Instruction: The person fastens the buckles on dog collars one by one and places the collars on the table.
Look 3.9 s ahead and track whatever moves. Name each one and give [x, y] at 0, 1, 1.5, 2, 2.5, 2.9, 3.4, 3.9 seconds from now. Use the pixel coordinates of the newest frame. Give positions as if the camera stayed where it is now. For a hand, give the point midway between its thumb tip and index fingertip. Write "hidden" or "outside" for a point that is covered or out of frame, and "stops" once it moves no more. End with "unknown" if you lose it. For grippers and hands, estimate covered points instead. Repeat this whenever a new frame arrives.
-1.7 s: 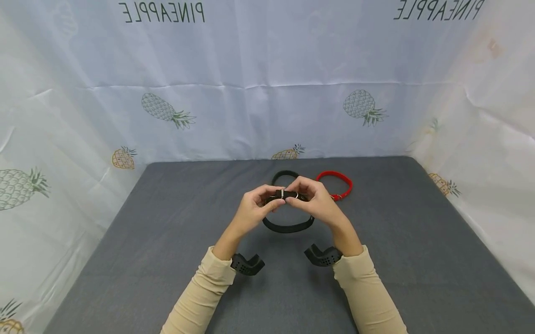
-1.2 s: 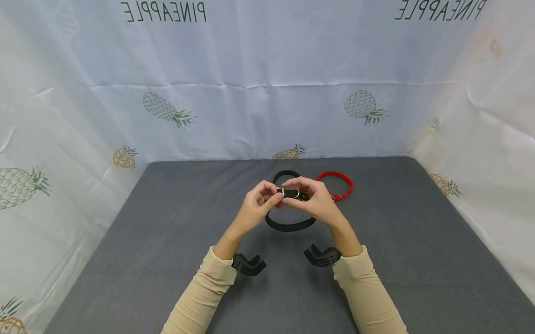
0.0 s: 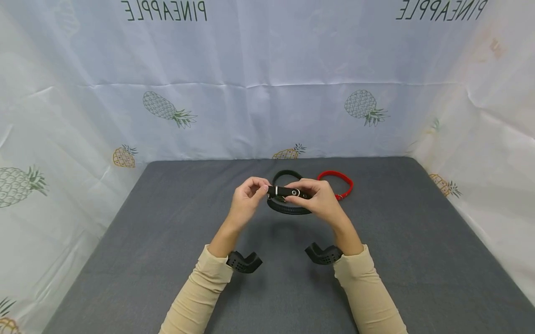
black dog collar: [290, 200] [289, 199] [291, 198] [288, 200] [288, 206] [284, 206] stops
left hand: [267, 190] [268, 187] [258, 184] [258, 182] [265, 185] [276, 190] [280, 196] [276, 197]

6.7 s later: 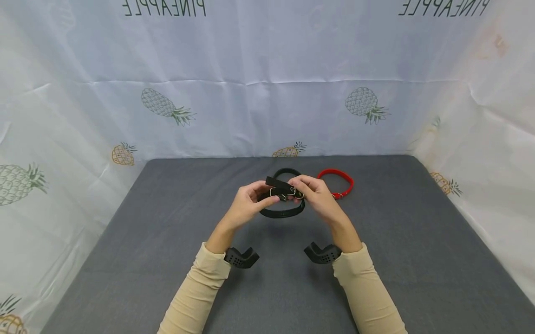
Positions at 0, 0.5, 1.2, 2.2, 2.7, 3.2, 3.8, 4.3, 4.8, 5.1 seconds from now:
black dog collar: [281, 201] [281, 201] [280, 202] [280, 203] [280, 203] [278, 203] [278, 202] [275, 199] [272, 199] [266, 192]
left hand: [279, 195] [281, 195] [282, 199] [281, 197] [280, 197] [276, 196] [275, 196] [265, 188] [249, 180] [220, 170]
right hand: [289, 186] [286, 188] [287, 195] [290, 197] [287, 198] [286, 195] [283, 199] [287, 193] [282, 194] [273, 191]

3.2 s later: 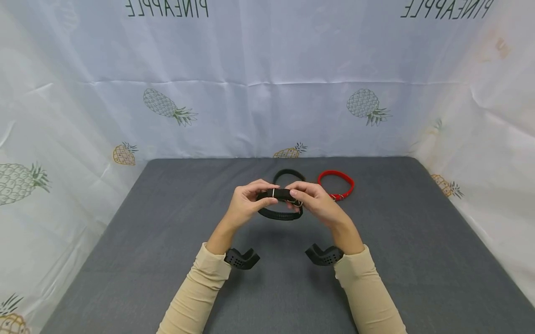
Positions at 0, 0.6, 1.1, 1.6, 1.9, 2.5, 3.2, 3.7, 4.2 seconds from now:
black dog collar: [279, 204] [279, 203] [277, 200] [273, 200] [267, 193] [249, 184] [240, 185] stops
left hand: [277, 196] [276, 197] [266, 189] [251, 181] [222, 170] [206, 173] [202, 176] stops
right hand: [287, 196] [285, 200] [288, 194] [283, 195] [274, 192] [252, 188] [236, 193] stops

